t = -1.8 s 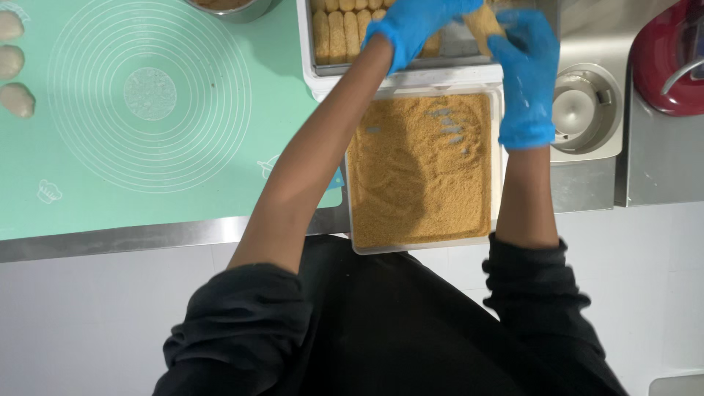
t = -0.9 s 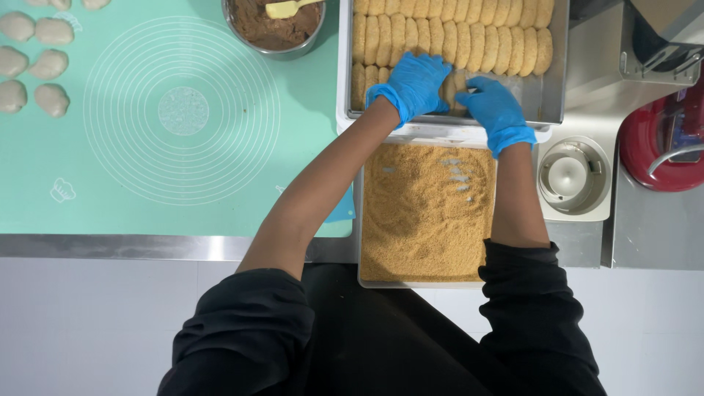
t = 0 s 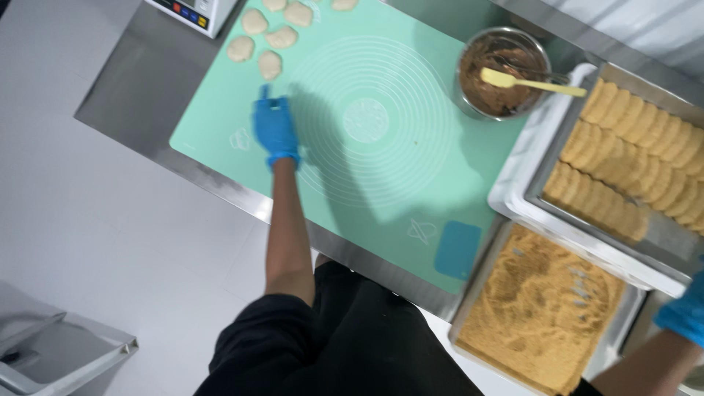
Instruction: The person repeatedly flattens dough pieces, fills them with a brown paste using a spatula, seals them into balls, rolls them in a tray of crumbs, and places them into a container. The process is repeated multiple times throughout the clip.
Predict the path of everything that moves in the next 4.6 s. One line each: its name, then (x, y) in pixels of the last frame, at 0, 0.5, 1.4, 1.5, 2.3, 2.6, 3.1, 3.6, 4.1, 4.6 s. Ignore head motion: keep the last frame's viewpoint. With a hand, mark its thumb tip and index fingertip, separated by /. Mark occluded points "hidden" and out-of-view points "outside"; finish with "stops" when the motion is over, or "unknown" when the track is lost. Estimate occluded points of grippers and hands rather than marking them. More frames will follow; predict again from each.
dough piece: (269, 65) (333, 82) (344, 115) (347, 121) (346, 108) (343, 107) (354, 96) (373, 90) (415, 63) (399, 51)
yellow spatula: (526, 82) (526, 82) (526, 82) (526, 82) (522, 71) (519, 77) (496, 85) (494, 76) (483, 98) (470, 104)
left hand: (284, 98)/(268, 87) (336, 89)/(329, 81) (307, 111)/(316, 108) (310, 110)/(319, 108) (356, 121)/(363, 117) (341, 109)/(352, 112) (349, 101)/(360, 98) (363, 95)/(378, 95) (402, 71)/(423, 68) (388, 58)/(409, 54)
right hand: (681, 233)/(690, 224) (415, 125)/(422, 104) (362, 117)/(365, 97) (364, 129)/(367, 116) (518, 61)/(524, 59) (522, 68)/(528, 68) (509, 67)/(517, 73) (493, 64)/(502, 65) (477, 98)/(478, 84) (467, 101)/(467, 82)

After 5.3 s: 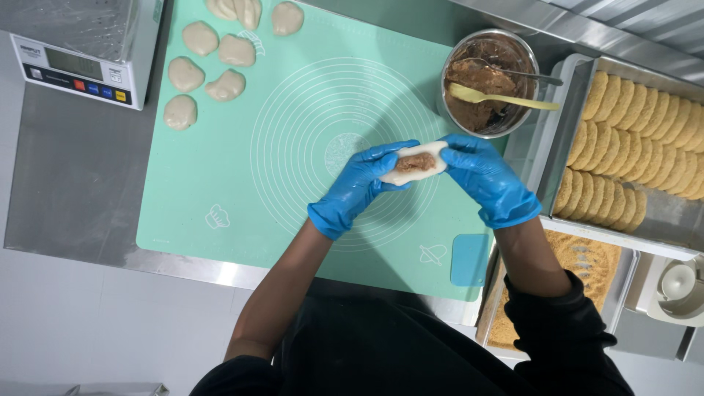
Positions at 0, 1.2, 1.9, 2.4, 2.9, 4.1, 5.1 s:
dough piece: (415, 164) (399, 167) (394, 200) (383, 221) (377, 211) (385, 185) (420, 234)
left hand: (396, 153)/(413, 146) (391, 160)/(397, 143) (382, 205)/(380, 172) (379, 226)/(382, 213) (365, 210)/(361, 204) (372, 193)/(377, 176) (414, 231)/(422, 220)
right hand: (448, 151)/(435, 142) (419, 183)/(420, 159) (398, 213)/(409, 197) (390, 227)/(390, 212) (391, 209)/(395, 200) (392, 194)/(393, 177) (428, 237)/(431, 226)

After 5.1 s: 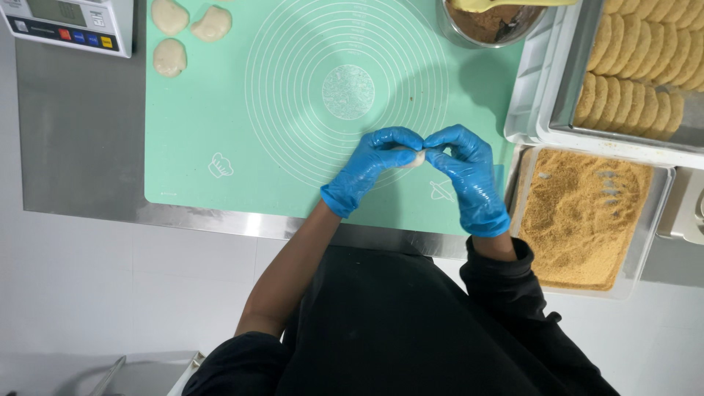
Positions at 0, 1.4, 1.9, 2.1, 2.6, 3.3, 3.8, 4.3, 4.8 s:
dough piece: (415, 157) (427, 172) (441, 193) (447, 188) (439, 172) (433, 189) (428, 189) (433, 194) (424, 194)
left hand: (410, 156)/(418, 145) (426, 180)/(437, 160) (428, 190)/(449, 173) (439, 185)/(454, 173) (439, 180)/(448, 155) (442, 196)/(446, 185) (445, 207)/(449, 190) (437, 199)/(441, 181) (436, 205)/(440, 196)
right hand: (423, 157)/(425, 144) (426, 189)/(428, 163) (440, 212)/(441, 183) (454, 199)/(465, 176) (447, 185)/(472, 178) (455, 188)/(462, 185) (452, 202)/(464, 182) (446, 219)/(454, 199) (446, 207)/(455, 197)

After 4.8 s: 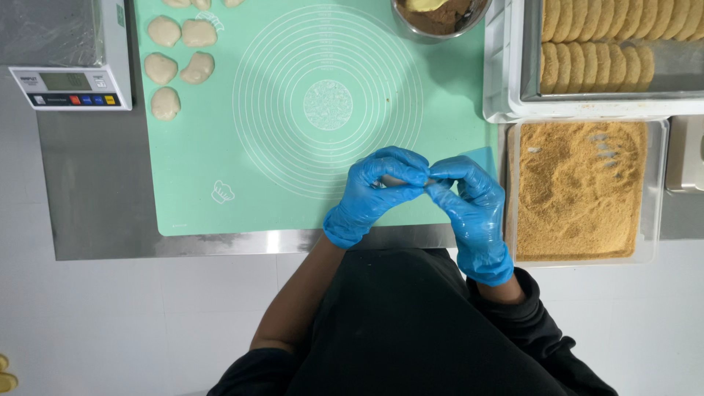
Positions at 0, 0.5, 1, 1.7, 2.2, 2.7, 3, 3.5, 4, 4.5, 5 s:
dough piece: (405, 180) hidden hidden (391, 141) (565, 194) (553, 184) (557, 173) (557, 191) (550, 206) (542, 206) (592, 202)
left hand: (419, 189)/(420, 179) (390, 150)/(395, 137) (395, 184)/(402, 146) (380, 152)/(378, 132) (550, 186)/(549, 176) (520, 179)/(537, 172) (538, 177)/(548, 159) (544, 197)/(540, 185) (526, 204)/(523, 172) (534, 229)/(524, 193) (577, 204)/(572, 185)
right hand: (428, 189)/(434, 178) (462, 136)/(451, 128) (458, 153)/(454, 141) (408, 147)/(406, 132) (579, 204)/(584, 190) (565, 194)/(572, 186) (561, 189)/(568, 174) (563, 200)/(566, 186) (581, 209)/(582, 195) (541, 216)/(552, 195) (603, 208)/(602, 191)

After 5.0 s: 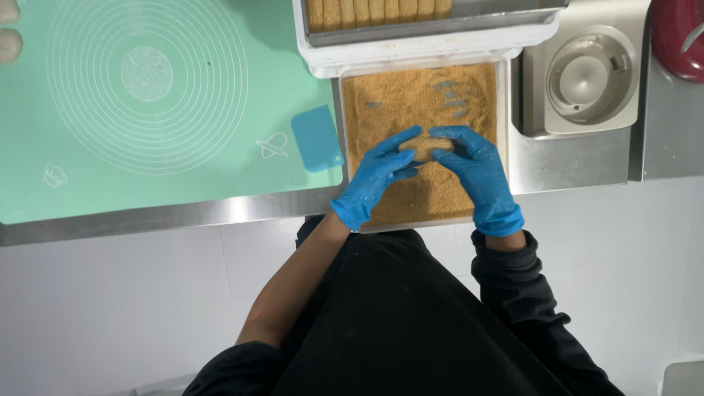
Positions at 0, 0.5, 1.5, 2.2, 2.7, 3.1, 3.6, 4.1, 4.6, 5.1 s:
dough piece: (426, 147) (496, 68) outside outside outside (426, 14) (369, 12) (298, 9) stops
dough piece: (5, 9) (5, 9) (5, 9) (5, 9) (5, 9) (5, 9) (5, 9) (5, 9) (73, 80) (72, 89)
left hand: (409, 152)/(414, 132) (473, 56)/(478, 47) (428, 1)/outside (415, 17)/outside (422, 22)/outside (428, 41)/outside (412, 60)/outside (64, 116)/(52, 116) (124, 69)/(128, 59) (76, 114)/(65, 97)
right hand: (435, 153)/(433, 134) (498, 86)/(505, 64) outside (447, 25)/outside (443, 27)/outside (439, 19)/outside (413, 38)/outside (482, 100)/(503, 47) (174, 124)/(174, 98) (149, 99)/(131, 60)

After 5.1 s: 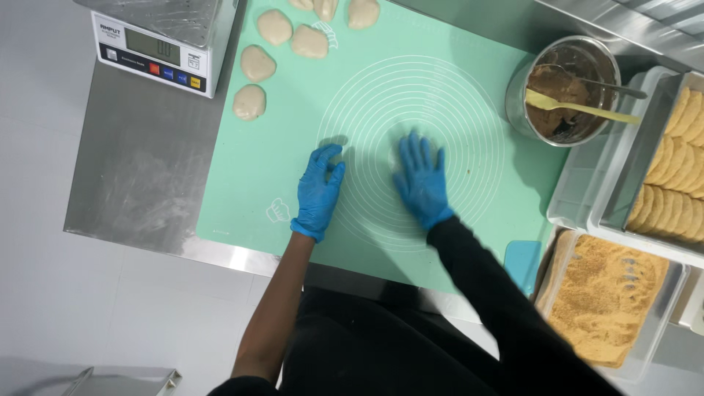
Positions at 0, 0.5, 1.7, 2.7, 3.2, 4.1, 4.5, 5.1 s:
dough piece: (410, 176) (410, 186) (476, 308) (446, 229) (434, 197) (526, 226) (509, 209) (476, 177)
left hand: (343, 165)/(339, 145) (352, 164)/(351, 146) outside (337, 192)/(357, 181) (389, 178)/(397, 165) (457, 197)/(467, 191) (451, 191)/(468, 179) (433, 174)/(433, 161)
right hand: (384, 165)/(395, 131) (397, 152)/(424, 110) outside (397, 163)/(420, 132) (443, 192)/(447, 190) (500, 208)/(501, 198) (533, 167)/(531, 150) (609, 98)/(614, 101)

